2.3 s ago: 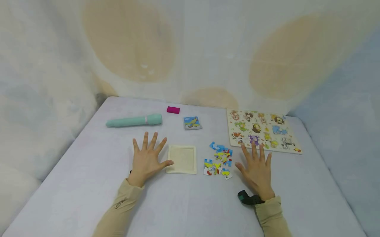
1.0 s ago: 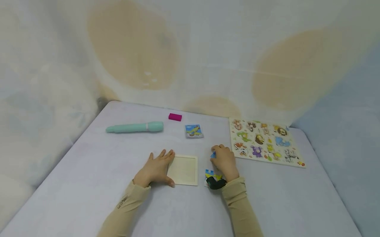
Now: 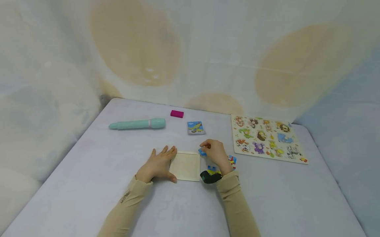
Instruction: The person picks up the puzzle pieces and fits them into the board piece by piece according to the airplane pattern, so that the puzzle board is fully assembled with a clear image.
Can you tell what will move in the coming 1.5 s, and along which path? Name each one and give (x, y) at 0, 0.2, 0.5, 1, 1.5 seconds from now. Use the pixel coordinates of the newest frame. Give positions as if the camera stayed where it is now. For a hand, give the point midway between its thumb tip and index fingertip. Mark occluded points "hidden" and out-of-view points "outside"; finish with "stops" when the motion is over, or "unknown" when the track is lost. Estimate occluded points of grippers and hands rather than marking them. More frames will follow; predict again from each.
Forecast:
blue sky corner puzzle piece: (202, 152) (190, 153) (178, 156) stops
right hand: (202, 148) (192, 149) (181, 153) stops

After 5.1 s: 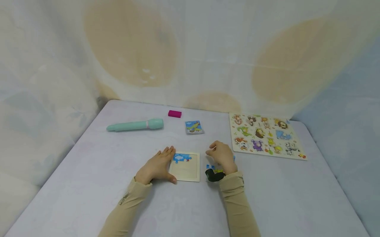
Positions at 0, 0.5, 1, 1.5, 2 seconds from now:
airplane tail corner puzzle piece: hidden (231, 158) (216, 152) (195, 161) (194, 159)
right hand: (209, 151) (231, 159) (214, 149) (194, 156) (194, 156)

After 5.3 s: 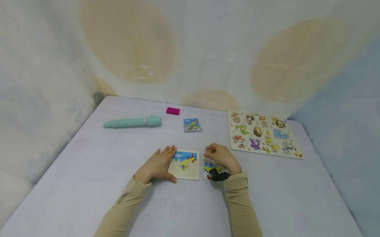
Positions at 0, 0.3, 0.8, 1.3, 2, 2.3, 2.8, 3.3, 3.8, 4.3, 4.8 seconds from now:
blue and yellow wing puzzle piece: (208, 167) (208, 167) (207, 166) (208, 166) (206, 157) (193, 153) (175, 163) stops

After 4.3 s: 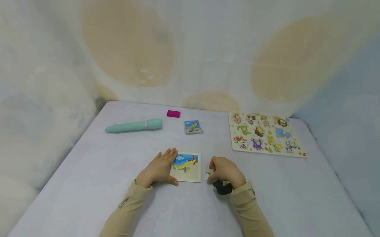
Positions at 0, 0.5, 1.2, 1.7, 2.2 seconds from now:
red airplane nose puzzle piece: (209, 176) (207, 171) (186, 163) (177, 174) (177, 174)
right hand: (209, 175) (206, 172) (184, 162) (179, 168) (177, 168)

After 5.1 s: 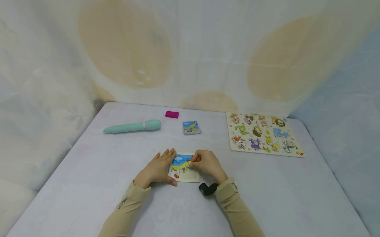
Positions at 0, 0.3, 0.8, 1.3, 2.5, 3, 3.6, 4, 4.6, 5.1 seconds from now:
yellow and white edge puzzle piece: hidden hidden hidden hidden (215, 176) (218, 169) (202, 162) (190, 167) (184, 173) (184, 174)
right hand: (192, 164) (191, 164) (191, 163) (206, 169) (218, 174) (216, 173) (201, 160) (191, 167) (184, 173) (185, 173)

